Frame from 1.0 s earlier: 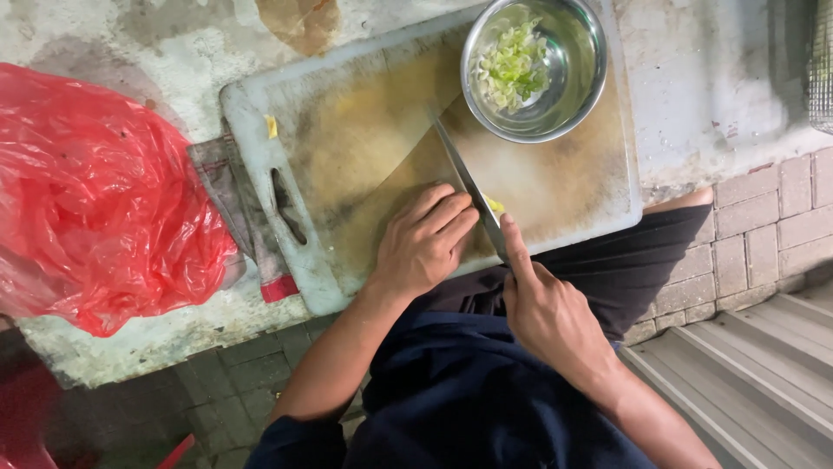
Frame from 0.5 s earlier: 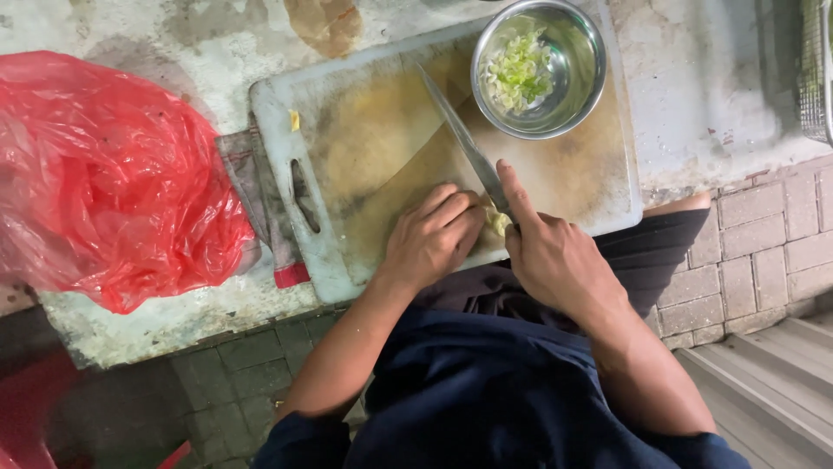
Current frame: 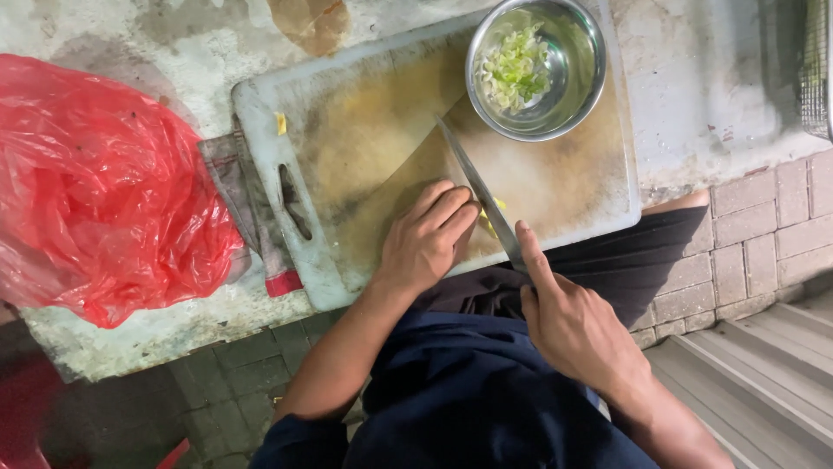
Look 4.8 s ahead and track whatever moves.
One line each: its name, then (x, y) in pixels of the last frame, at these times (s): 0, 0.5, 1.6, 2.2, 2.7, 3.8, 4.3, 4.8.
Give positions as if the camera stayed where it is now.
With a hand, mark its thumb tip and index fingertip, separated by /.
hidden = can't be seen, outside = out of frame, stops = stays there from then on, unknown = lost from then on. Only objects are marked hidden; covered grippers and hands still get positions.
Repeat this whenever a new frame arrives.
long steel kitchen knife: (485, 198) (467, 171) (474, 191) (464, 156) (476, 192) (472, 180) (470, 189) (457, 150)
left hand: (474, 206)/(473, 214) (476, 210)/(472, 219) (478, 207)/(472, 217) (470, 216)/(471, 225) (470, 210)/(471, 220) (470, 210)/(470, 216) (471, 209)/(470, 220) (472, 230)/(474, 228)
right hand: (530, 295)/(520, 225) (511, 265)/(499, 197) (516, 280)/(506, 213) (510, 244)/(493, 172) (521, 288)/(510, 217) (520, 277)/(505, 204) (515, 277)/(499, 209) (504, 243)/(487, 169)

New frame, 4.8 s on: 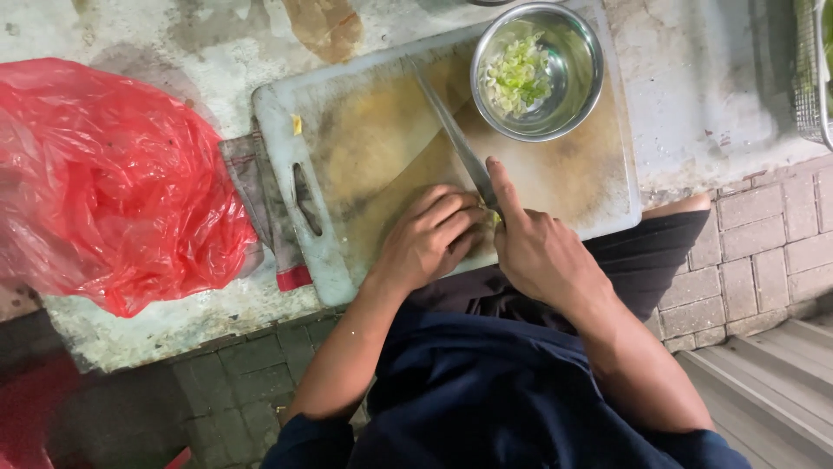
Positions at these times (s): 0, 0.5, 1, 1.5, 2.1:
long steel kitchen knife: (462, 146) (479, 187) (467, 171) (467, 154) (484, 196)
left hand: (477, 223)/(479, 220) (464, 203)/(470, 210) (448, 207)/(468, 210) (472, 209)/(466, 223) (464, 200)/(471, 204)
right hand: (508, 235)/(492, 165) (524, 286)/(513, 216) (507, 261)/(500, 192) (510, 243)/(495, 174) (526, 292)/(520, 221)

